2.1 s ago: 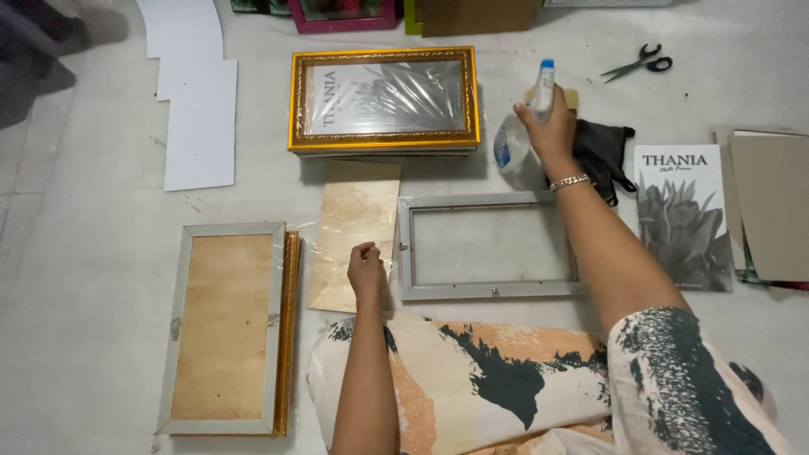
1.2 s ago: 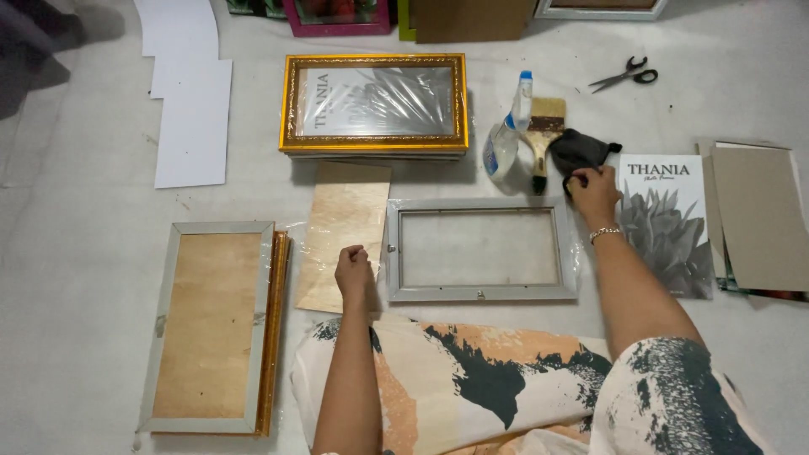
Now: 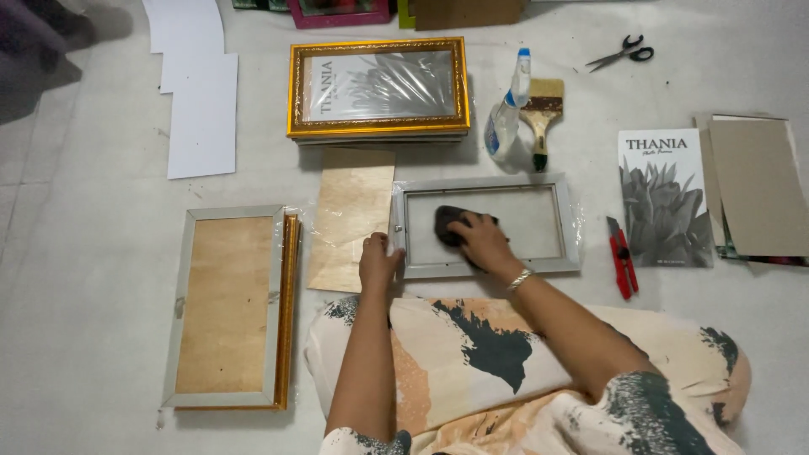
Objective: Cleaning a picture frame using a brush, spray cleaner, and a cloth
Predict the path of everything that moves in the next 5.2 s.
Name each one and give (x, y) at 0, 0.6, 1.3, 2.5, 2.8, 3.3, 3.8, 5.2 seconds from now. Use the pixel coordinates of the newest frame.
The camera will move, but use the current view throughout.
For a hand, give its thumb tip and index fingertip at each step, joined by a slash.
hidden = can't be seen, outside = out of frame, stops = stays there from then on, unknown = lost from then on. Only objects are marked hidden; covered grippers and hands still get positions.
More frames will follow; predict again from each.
black cloth: (458, 226) (454, 237) (529, 236) (421, 218) (424, 212) (534, 209) (419, 210) (533, 225)
left hand: (403, 252)/(386, 240) (399, 239)/(359, 232) stops
right hand: (467, 246)/(453, 228) (462, 251)/(450, 241) (542, 250)/(528, 238) (424, 232)/(423, 212) (428, 224)/(421, 199) (525, 213)/(538, 201) (418, 222)/(418, 203) (529, 232)/(529, 220)

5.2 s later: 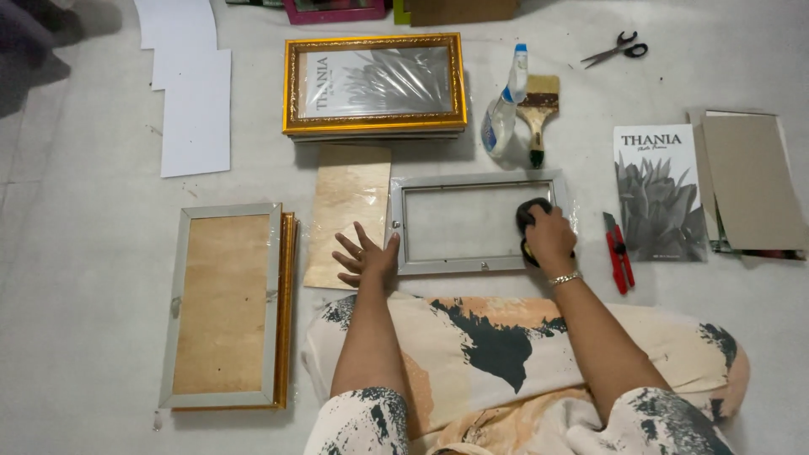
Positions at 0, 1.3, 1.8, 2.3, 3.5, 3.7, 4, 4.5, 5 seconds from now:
black cloth: (535, 220) (419, 244) (554, 235) (435, 240) (441, 238) (423, 242) (520, 237) (481, 234) (473, 218)
right hand: (530, 228)/(530, 215) (426, 246)/(411, 244) (564, 235)/(546, 236) (439, 241)/(432, 249) (452, 241)/(439, 247) (433, 254)/(420, 254) (536, 246)/(519, 242) (493, 244)/(477, 236) (479, 237)/(467, 218)

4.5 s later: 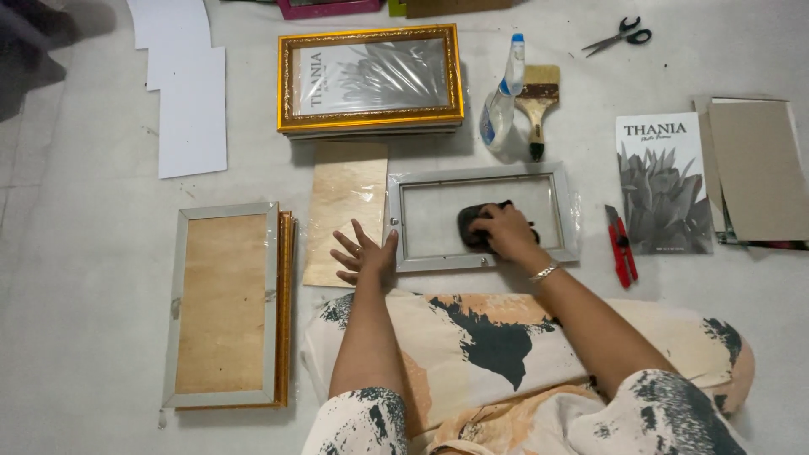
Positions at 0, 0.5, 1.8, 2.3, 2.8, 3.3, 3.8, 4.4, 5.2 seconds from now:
black cloth: (480, 226) (471, 211) (537, 199) (415, 203) (526, 195) (442, 204) (533, 207) (419, 226) (416, 234)
right hand: (493, 236)/(476, 228) (478, 229)/(466, 211) (528, 203)/(536, 191) (410, 213)/(410, 197) (517, 203)/(526, 186) (432, 216)/(443, 197) (524, 213)/(528, 197) (422, 238)/(417, 225) (424, 246)/(414, 235)

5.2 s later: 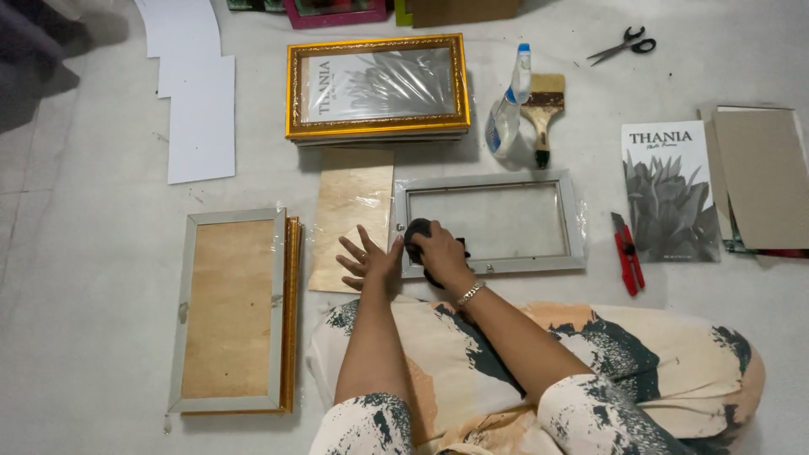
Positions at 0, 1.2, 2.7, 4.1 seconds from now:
black cloth: (422, 240) (438, 243) (542, 218) (445, 219)
right hand: (430, 252)/(420, 242) (450, 243)/(435, 249) (547, 227)/(535, 218) (440, 238)/(438, 219)

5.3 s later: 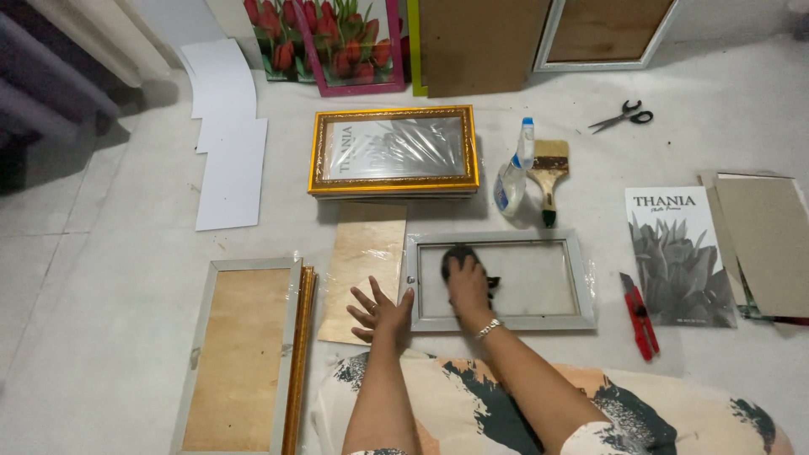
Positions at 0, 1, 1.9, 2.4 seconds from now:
black cloth: (461, 263) (480, 264) (531, 266) (453, 270)
right hand: (456, 289)/(455, 260) (474, 280)/(474, 264) (522, 275)/(528, 261) (456, 287)/(448, 268)

